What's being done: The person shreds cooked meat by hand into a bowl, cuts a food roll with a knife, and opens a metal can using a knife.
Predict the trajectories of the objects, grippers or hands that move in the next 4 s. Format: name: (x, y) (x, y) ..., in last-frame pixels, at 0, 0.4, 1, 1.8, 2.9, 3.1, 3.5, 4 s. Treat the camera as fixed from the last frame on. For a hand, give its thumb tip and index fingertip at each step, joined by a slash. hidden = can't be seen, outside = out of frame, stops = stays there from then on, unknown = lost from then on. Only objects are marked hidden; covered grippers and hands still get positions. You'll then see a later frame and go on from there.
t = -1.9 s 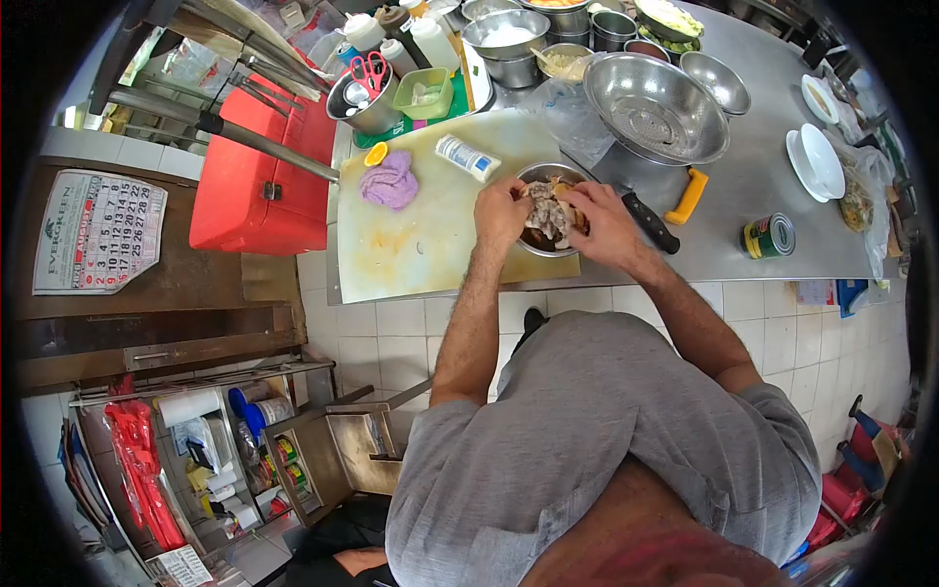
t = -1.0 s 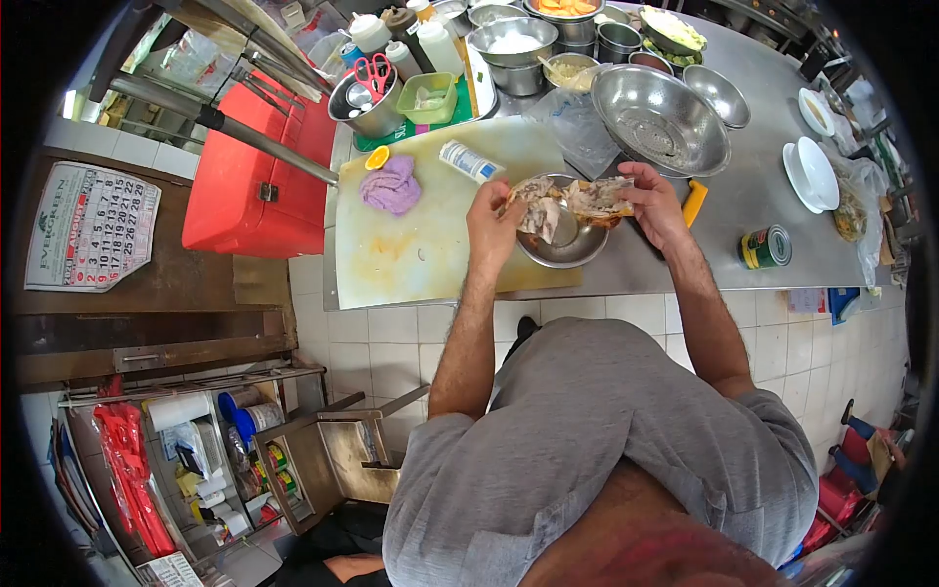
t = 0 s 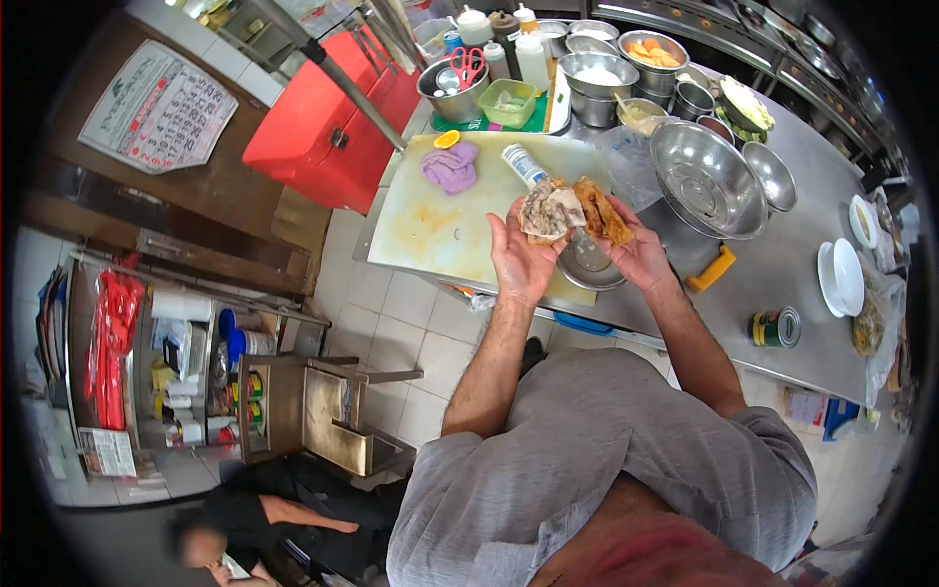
pale cooked chicken piece: (549, 211) (575, 232) (580, 236) (569, 246) (554, 237) (549, 239) (556, 238) (558, 236)
browned cooked chicken piece: (602, 213) (617, 228) (617, 236) (622, 219) (605, 201) stops
left hand: (494, 214)/(525, 193) (552, 236)/(543, 213) (569, 226)/(558, 209) (594, 261)/(530, 228) (575, 246)/(513, 230) (572, 246)/(513, 231) (578, 244)/(519, 228) (576, 243)/(523, 228)
right hand: (625, 226)/(606, 198) (640, 224)/(618, 206) (640, 234)/(615, 218) (655, 219)/(623, 211) (639, 201)/(604, 193) unknown

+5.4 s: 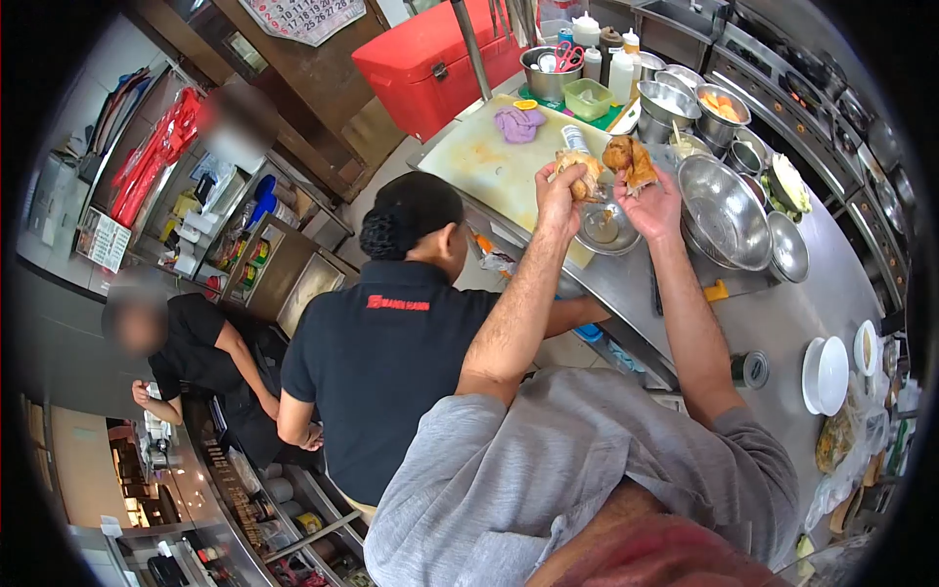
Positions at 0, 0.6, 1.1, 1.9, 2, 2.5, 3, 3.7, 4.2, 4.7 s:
pale cooked chicken piece: (577, 173) (599, 199) (618, 200) (617, 209) (615, 207) (608, 194) (565, 184) (560, 194) (590, 191) (589, 188)
browned cooked chicken piece: (628, 161) (634, 182) (656, 182) (652, 200) (649, 198) (643, 184) (602, 166) (597, 175) (629, 174) (633, 179)
left hand: (577, 164)/(571, 159) (583, 188)/(581, 183) (613, 192)/(593, 190) (618, 202)/(594, 200) (617, 203)/(593, 200) (613, 192)/(584, 183) (543, 180)/(540, 176) (534, 191)/(542, 183) (569, 186)/(567, 181) (583, 189)/(552, 181)
right hand: (656, 165)/(633, 155) (660, 186)/(634, 173) (682, 183)/(659, 173) (672, 197)/(655, 193) (669, 197)/(653, 191) (661, 185)/(648, 173) (623, 161)/(607, 154) (615, 183)/(610, 157) (637, 189)/(635, 164) (652, 180)/(639, 167)

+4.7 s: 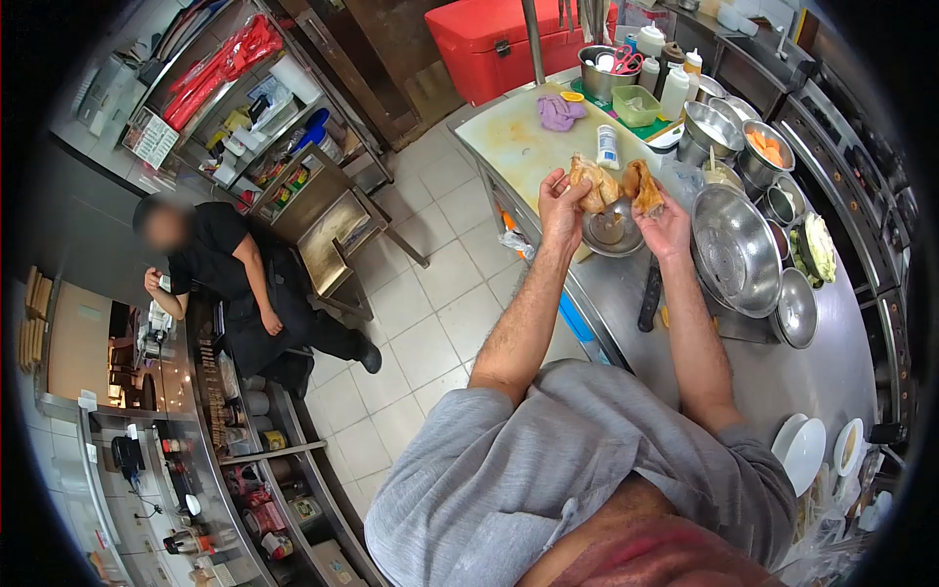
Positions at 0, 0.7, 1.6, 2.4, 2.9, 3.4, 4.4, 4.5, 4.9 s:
pale cooked chicken piece: (593, 183) (599, 198) (603, 211) (558, 130) (524, 150) (539, 159) (562, 171) (562, 175) (593, 168)
browned cooked chicken piece: (643, 186) (655, 172) (651, 202) (658, 125) (608, 132) (613, 144) (621, 161) (618, 157) (620, 153)
left hand: (585, 182)/(560, 169) (591, 191)/(568, 181) (596, 202)/(576, 194) (533, 129)/(528, 123) (496, 149)/(499, 141) (512, 157)/(514, 150) (541, 169)/(542, 162) (550, 170)/(544, 165) (582, 159)/(569, 152)
right hand: (661, 192)/(652, 177) (682, 185)/(662, 167) (673, 209)/(656, 197) (689, 142)/(665, 121) (641, 139)/(618, 125) (642, 152)/(622, 139) (641, 167)/(630, 146) (627, 173)/(632, 147) (618, 173)/(623, 151)

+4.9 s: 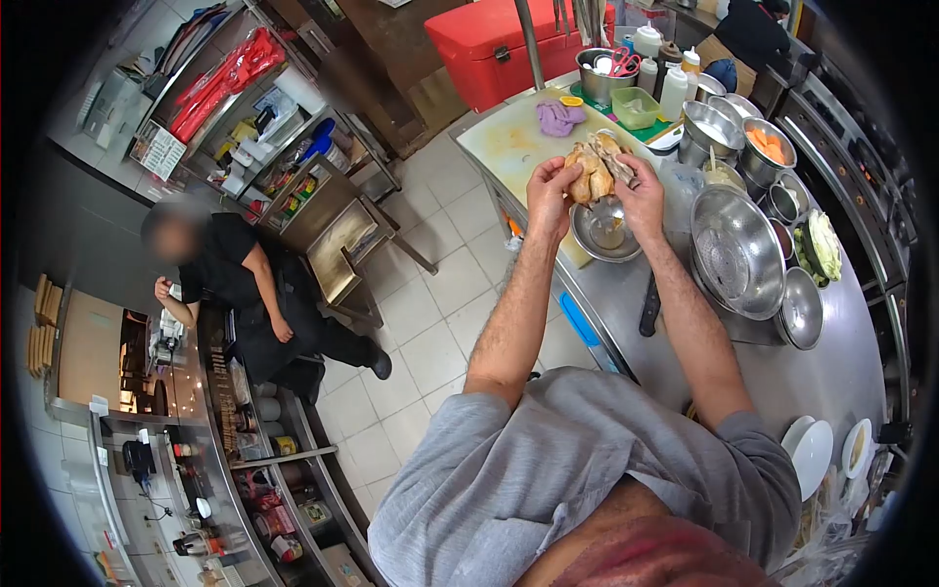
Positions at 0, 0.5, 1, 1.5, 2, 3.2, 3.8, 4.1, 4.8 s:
pale cooked chicken piece: (588, 175) (589, 192) (568, 201) (591, 186) (597, 168) (601, 195) (604, 200) stops
browned cooked chicken piece: (615, 158) (600, 161) (568, 165) (611, 163) (624, 163) (620, 207) (630, 210) stops
left hand: (577, 166)/(564, 160) (578, 164)/(589, 167) (558, 177)/(565, 169) (581, 190)/(559, 159) (600, 185)/(580, 153) (602, 209)/(585, 183) (598, 242)/(592, 201) (590, 251)/(579, 224) (534, 209)/(523, 193)
right hand: (614, 178)/(618, 156) (613, 187)/(607, 169) (593, 208)/(580, 187) (622, 177)/(614, 150) (637, 167)/(621, 156) (620, 191)/(615, 181) (516, 159)/(506, 119) (641, 292)/(649, 274) (648, 357)/(662, 337)

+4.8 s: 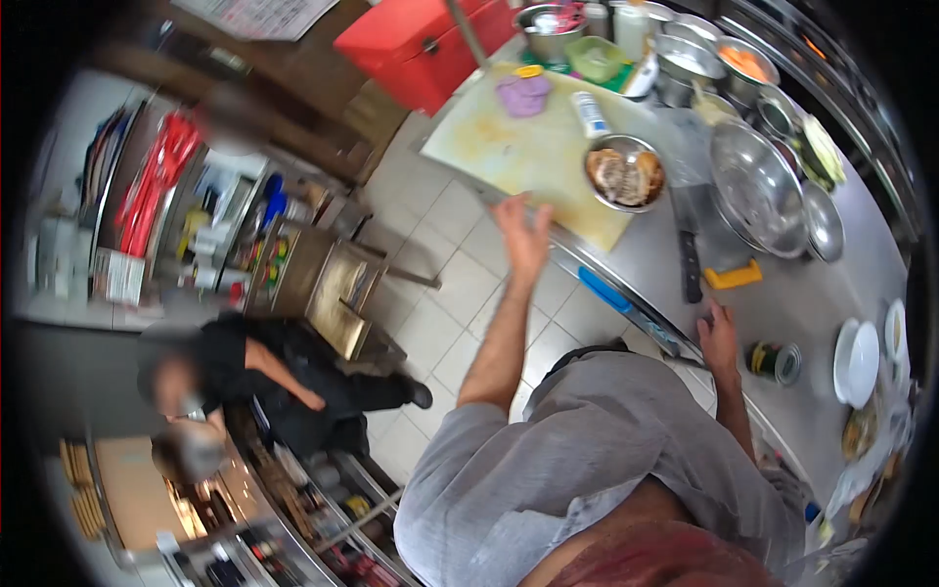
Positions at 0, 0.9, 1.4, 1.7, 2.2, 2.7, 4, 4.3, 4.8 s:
purple cloth: (522, 95) (525, 104) (445, 116) (453, 127) (478, 162) (474, 152) (483, 120) stops
long black-handled knife: (685, 232) (693, 251) (692, 293) (572, 205) (515, 168) (547, 192) (683, 290) (693, 283) (696, 258)
left hand: (547, 210)/(528, 195) (516, 123)/(520, 106) (449, 122)/(437, 113) (474, 130)/(464, 117) (526, 163)/(521, 148) (493, 141)/(464, 127) (575, 126)/(554, 114) (603, 107)/(559, 86) (580, 99)/(540, 83)
right hand: (703, 323)/(710, 299) (681, 304)/(702, 279) (650, 377)/(676, 362) (577, 278)/(597, 250) (520, 219)/(533, 202) (566, 253)/(574, 236) (667, 356)/(691, 345) (689, 346)/(711, 331) (657, 245)/(672, 230)

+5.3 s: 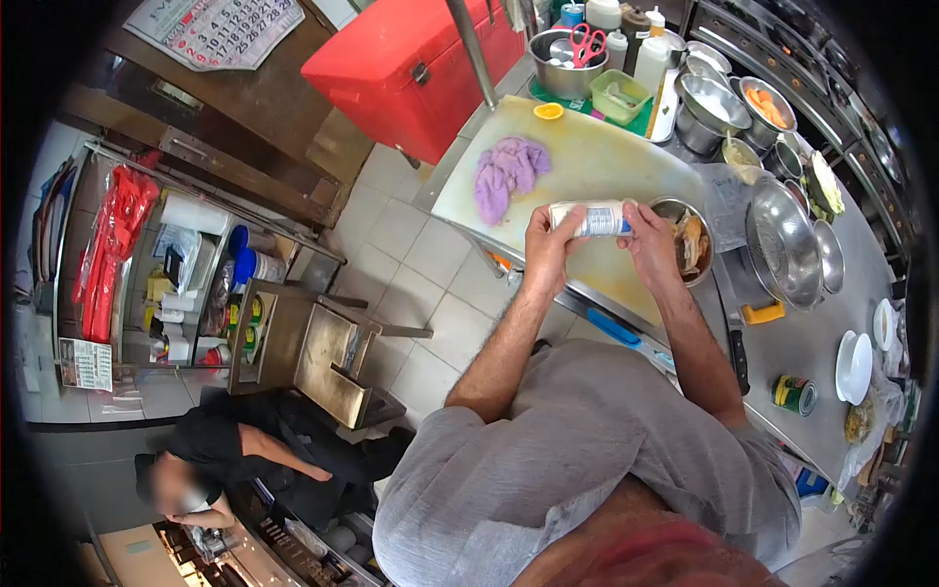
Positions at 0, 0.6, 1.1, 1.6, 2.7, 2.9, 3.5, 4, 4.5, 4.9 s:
long black-handled knife: (731, 320) (731, 320) (731, 320) (731, 320) (731, 320) (731, 320) (731, 320) (731, 320) (730, 311) (723, 340)
white and blue wrapped food roll: (593, 219) (579, 231) (581, 235) (582, 236) (566, 234) stops
left hand: (574, 207)/(568, 205) (535, 222)/(558, 227) (546, 242)/(562, 239) (547, 238)/(559, 237) (527, 233)/(547, 234) (526, 233)/(547, 234) (522, 236)/(548, 237) (531, 234)/(550, 234) (537, 224)/(551, 226) (529, 226)/(547, 229)
right hand: (630, 204)/(618, 209) (604, 198)/(597, 205) (605, 211)/(596, 206) (593, 200)/(591, 206) (587, 204)/(582, 199) (580, 209)/(581, 203) (581, 210)/(587, 201) (597, 209)/(601, 199) (726, 367)/(746, 344) (719, 419)/(729, 399)

